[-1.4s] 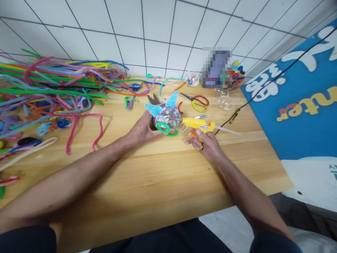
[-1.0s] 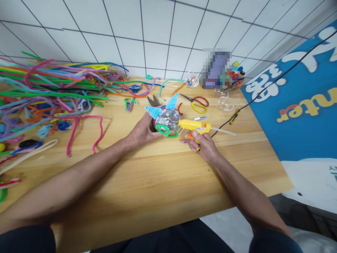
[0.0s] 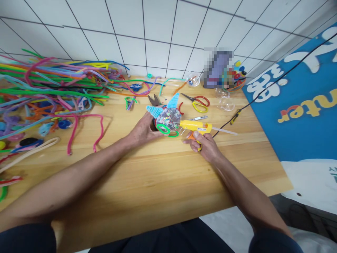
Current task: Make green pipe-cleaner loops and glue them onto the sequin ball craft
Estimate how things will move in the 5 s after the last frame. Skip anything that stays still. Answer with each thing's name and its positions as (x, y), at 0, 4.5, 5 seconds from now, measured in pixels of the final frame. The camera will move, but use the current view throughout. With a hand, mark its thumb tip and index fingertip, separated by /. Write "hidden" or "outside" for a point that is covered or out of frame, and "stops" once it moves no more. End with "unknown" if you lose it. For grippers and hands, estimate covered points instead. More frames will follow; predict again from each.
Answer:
yellow hot glue gun: (196, 126) (190, 142) (190, 142)
right hand: (193, 130)/(188, 138) (190, 141)/(186, 137) (190, 141)/(186, 137)

